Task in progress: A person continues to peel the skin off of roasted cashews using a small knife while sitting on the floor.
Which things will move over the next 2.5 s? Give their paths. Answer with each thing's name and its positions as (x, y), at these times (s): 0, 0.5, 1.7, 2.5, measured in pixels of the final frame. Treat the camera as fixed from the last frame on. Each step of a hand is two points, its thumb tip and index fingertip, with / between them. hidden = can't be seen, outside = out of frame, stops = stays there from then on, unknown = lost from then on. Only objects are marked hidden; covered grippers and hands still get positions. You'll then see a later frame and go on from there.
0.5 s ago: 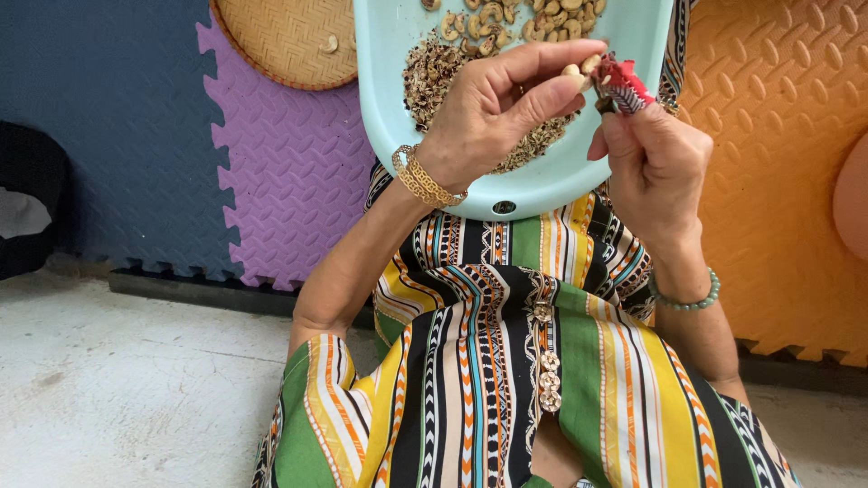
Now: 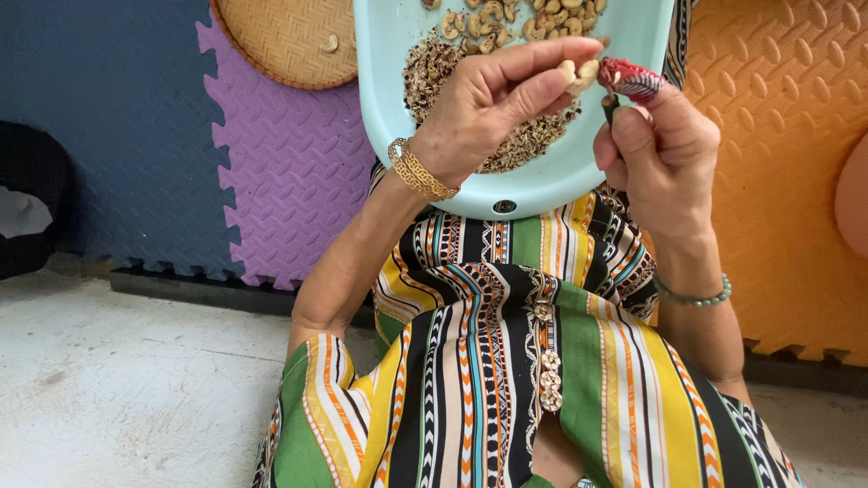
small knife: (609, 106) (604, 100) (593, 118) (593, 123)
left hand: (565, 80)/(595, 49) (566, 74)/(594, 52) (562, 82)/(585, 52) (560, 84)/(583, 62)
right hand: (620, 108)/(604, 79) (614, 110)/(599, 127) (611, 129)/(601, 153) (604, 123)/(587, 96)

